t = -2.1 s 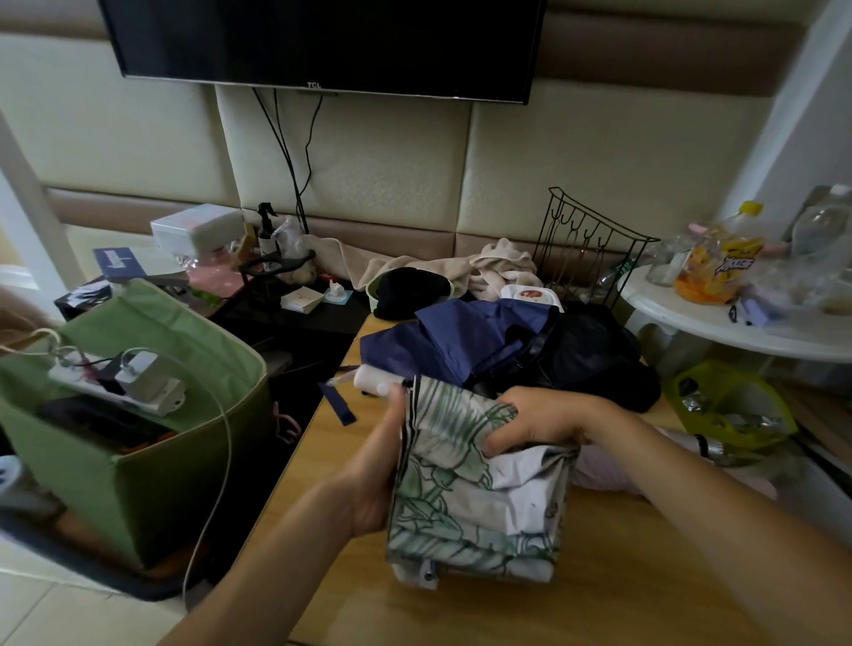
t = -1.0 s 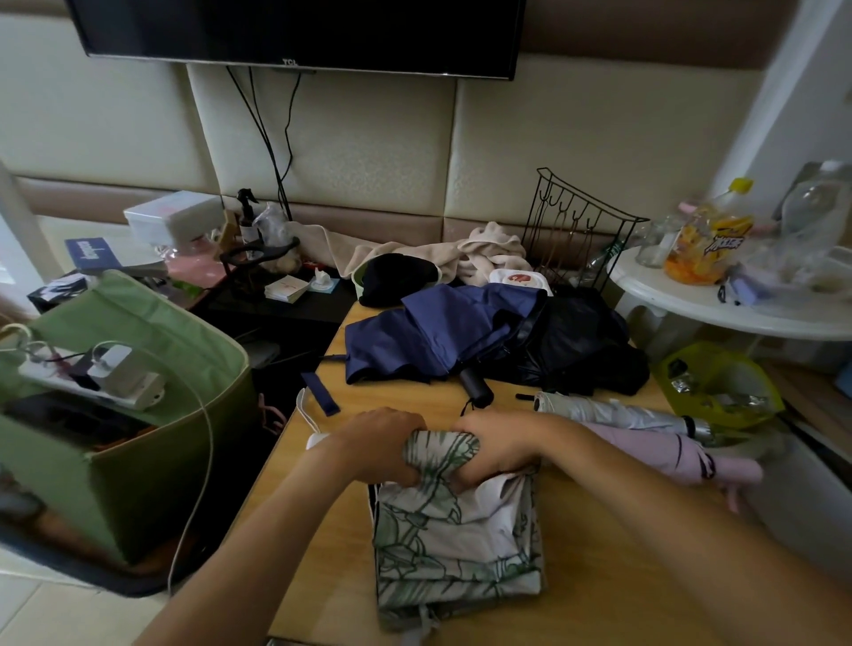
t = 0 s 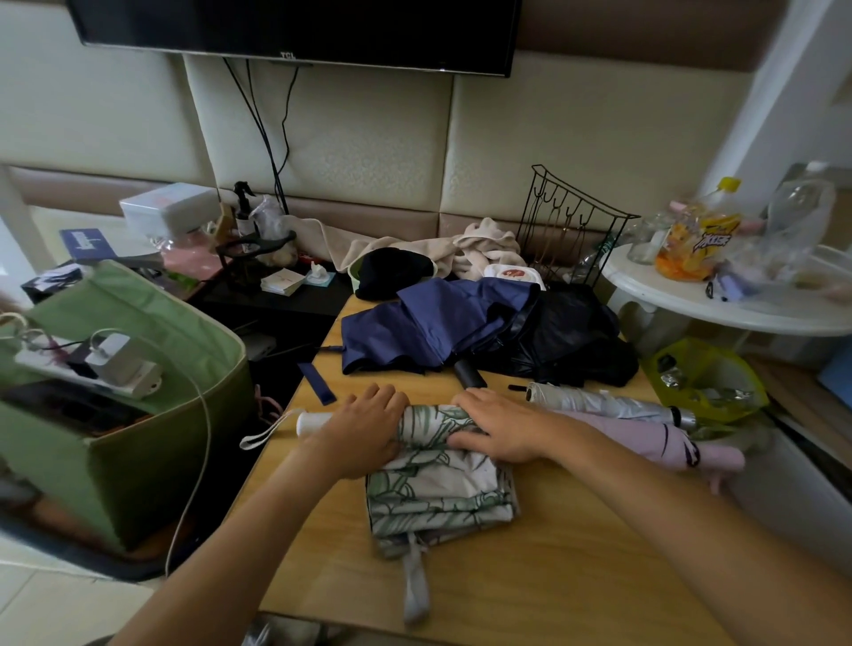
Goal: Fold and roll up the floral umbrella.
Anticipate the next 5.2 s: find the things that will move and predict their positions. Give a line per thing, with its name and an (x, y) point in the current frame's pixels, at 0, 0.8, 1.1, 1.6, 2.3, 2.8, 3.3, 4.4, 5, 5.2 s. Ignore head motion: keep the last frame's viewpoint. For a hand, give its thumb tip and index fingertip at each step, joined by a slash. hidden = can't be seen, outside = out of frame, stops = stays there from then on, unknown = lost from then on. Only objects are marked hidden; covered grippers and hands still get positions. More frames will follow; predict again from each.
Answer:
white and green floral umbrella: (433, 459) (432, 465) (432, 469) (428, 463) (422, 459) (414, 447) (421, 412) (413, 427) (404, 407) (390, 388)
left hand: (398, 439)/(402, 408) (408, 448)/(407, 422) (409, 464)/(407, 424) (413, 467)/(417, 424) (415, 466)/(424, 423) (414, 472)/(420, 411) (420, 426)/(422, 383) (429, 445)/(395, 408) (422, 434)/(390, 412) (418, 408)/(400, 414)
right hand: (447, 441)/(456, 419) (451, 451)/(460, 426) (458, 465)/(460, 429) (431, 459)/(446, 427) (427, 484)/(438, 441) (431, 477)/(420, 420) (441, 443)/(437, 410) (422, 450)/(433, 403) (431, 414)/(436, 357) (424, 378)/(456, 319)

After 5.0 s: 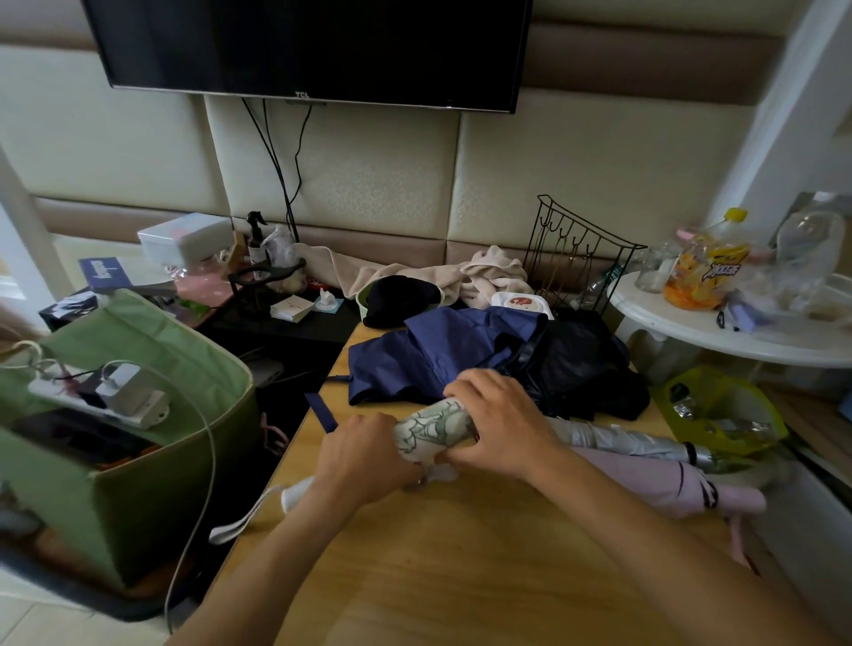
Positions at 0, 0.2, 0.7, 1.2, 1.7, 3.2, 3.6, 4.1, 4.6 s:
white and green floral umbrella: (410, 442) (396, 423) (383, 424) (383, 418) (372, 415) (372, 428) (397, 455) (419, 470) (416, 472)
left hand: (428, 471)/(396, 447) (425, 445)/(407, 450) (414, 434)/(408, 441) (412, 426)/(407, 432) (389, 442)/(371, 441) (391, 446)/(360, 421) (398, 459)/(387, 433) (410, 467)/(416, 429) (416, 491)/(413, 429)
right hand: (438, 450)/(442, 390) (431, 413)/(463, 352) (415, 426)/(405, 432) (425, 423)/(427, 430) (430, 429)/(431, 444) (431, 472)/(425, 437) (419, 420)/(408, 410) (418, 422)/(429, 436) (418, 420)/(423, 425)

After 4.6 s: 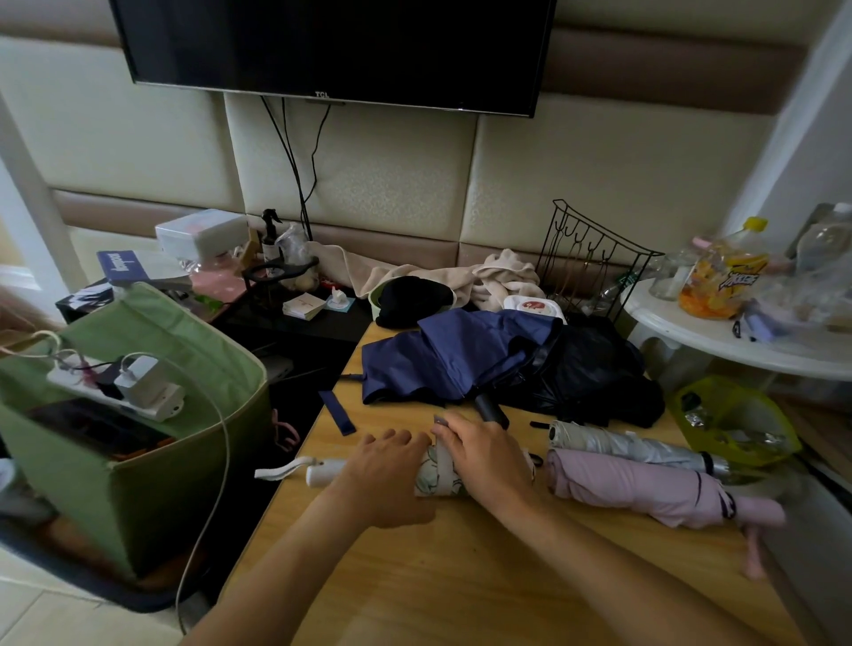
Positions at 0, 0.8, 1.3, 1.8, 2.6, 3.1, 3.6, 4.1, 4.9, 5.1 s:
white and green floral umbrella: (431, 473) (429, 476) (428, 488) (423, 488) (425, 489) (424, 489) (426, 477) (419, 461) (463, 484) (498, 509)
left hand: (431, 492)/(428, 429) (428, 489)/(426, 449) (423, 464)/(424, 460) (422, 469)/(419, 451) (419, 470)/(420, 449) (420, 471)/(410, 463) (406, 494)/(416, 448) (402, 481)/(408, 436) (446, 513)/(460, 466) (488, 513)/(496, 481)
right hand: (435, 421)/(439, 426) (435, 451)/(441, 437) (433, 466)/(439, 453) (420, 464)/(428, 453) (413, 458)/(426, 450) (414, 460)/(418, 459) (416, 471)/(423, 454) (424, 455)/(434, 448) (495, 525)/(489, 482) (527, 565)/(522, 527)

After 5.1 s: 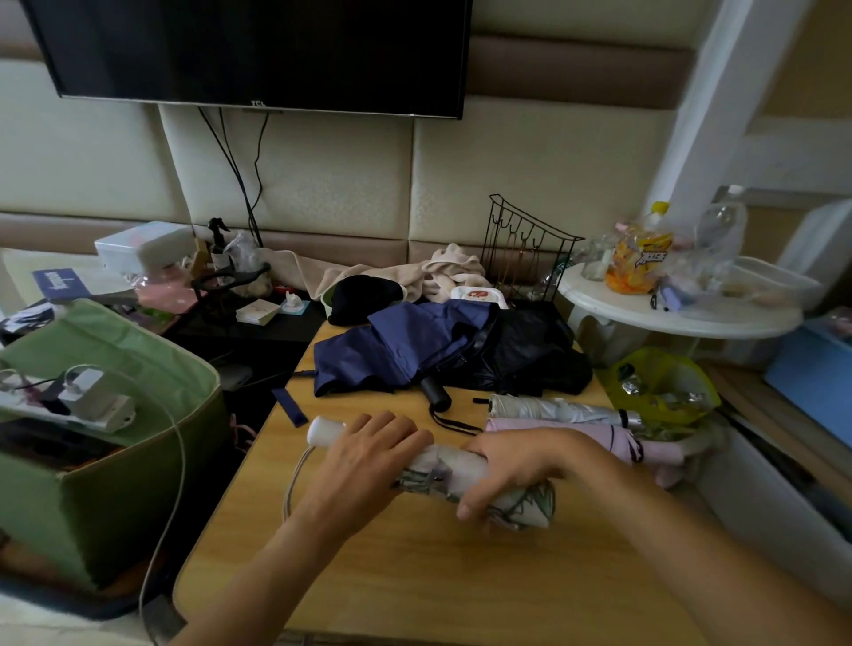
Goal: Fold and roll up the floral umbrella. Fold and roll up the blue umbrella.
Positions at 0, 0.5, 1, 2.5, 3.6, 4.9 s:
white and green floral umbrella: (433, 472) (429, 478) (420, 457) (560, 478) (585, 469) (593, 470)
navy blue umbrella: (401, 346) (401, 346) (401, 346) (401, 346) (401, 346) (370, 402)
left hand: (424, 476)/(430, 447) (429, 511)/(424, 472) (400, 472)/(403, 437) (510, 481)/(483, 452) (528, 474)/(507, 414) (323, 421)/(325, 430)
right hand: (457, 514)/(457, 486) (462, 489)/(451, 448) (456, 417)/(492, 457) (555, 503)/(557, 451) (548, 427)/(534, 410) (362, 400)/(368, 418)

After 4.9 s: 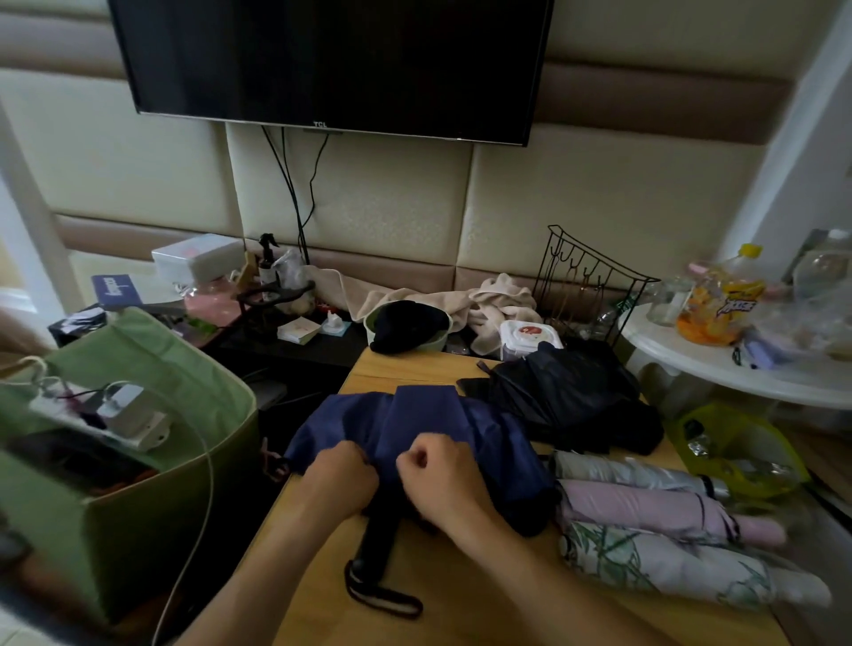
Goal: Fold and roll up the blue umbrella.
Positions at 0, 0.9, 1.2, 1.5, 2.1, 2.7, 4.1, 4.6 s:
navy blue umbrella: (413, 446) (384, 454) (386, 452) (388, 453) (389, 453) (387, 462) (388, 472) (385, 475)
left hand: (362, 467)/(362, 476) (330, 499)/(318, 483) (354, 514)/(342, 483) (337, 498)/(330, 493) (330, 499)/(345, 540) (378, 594)/(371, 603) (296, 559)/(296, 564) (296, 573)/(286, 563)
right hand: (409, 449)/(414, 471) (411, 468)/(397, 416) (397, 491)/(395, 482) (383, 543)/(394, 498) (393, 513)/(392, 531) (400, 572)/(395, 549) (398, 619)/(405, 617) (408, 624)/(406, 619)

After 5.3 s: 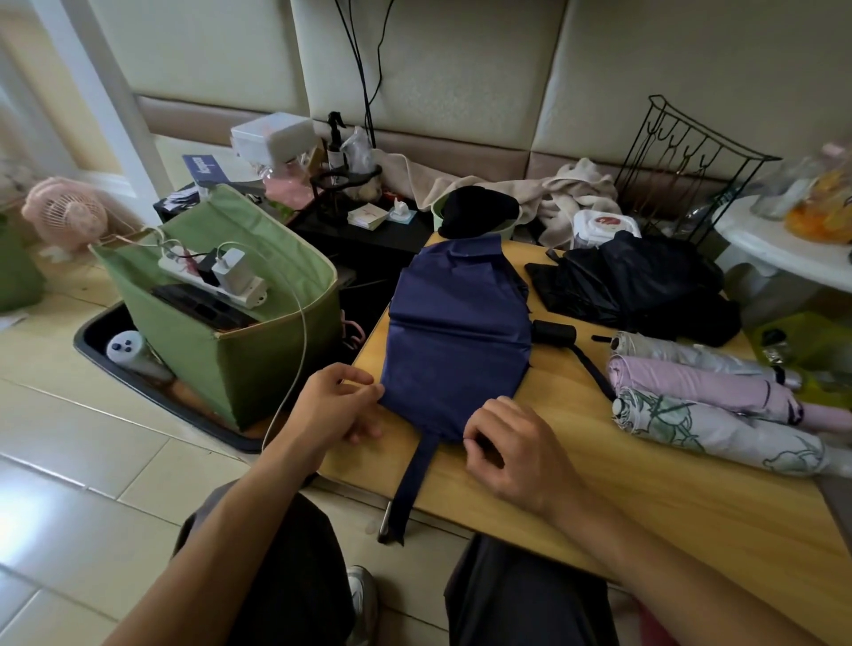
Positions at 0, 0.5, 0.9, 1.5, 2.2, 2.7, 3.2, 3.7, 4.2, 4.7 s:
left hand: (381, 384)/(371, 382) (424, 399)/(428, 392) (411, 406)/(430, 403) (393, 368)/(378, 366) (390, 383)/(380, 359) (388, 398)/(370, 366) (408, 404)/(423, 400) (422, 362)/(427, 339) (380, 315)/(382, 316) (394, 347)/(402, 365)
right hand: (471, 434)/(477, 440) (488, 398)/(488, 405) (480, 416)/(485, 423) (464, 415)/(479, 436) (464, 420)/(478, 438) (466, 421)/(480, 437) (488, 355)/(490, 365) (477, 307)/(491, 286) (463, 366)/(482, 339) (475, 396)/(468, 390)

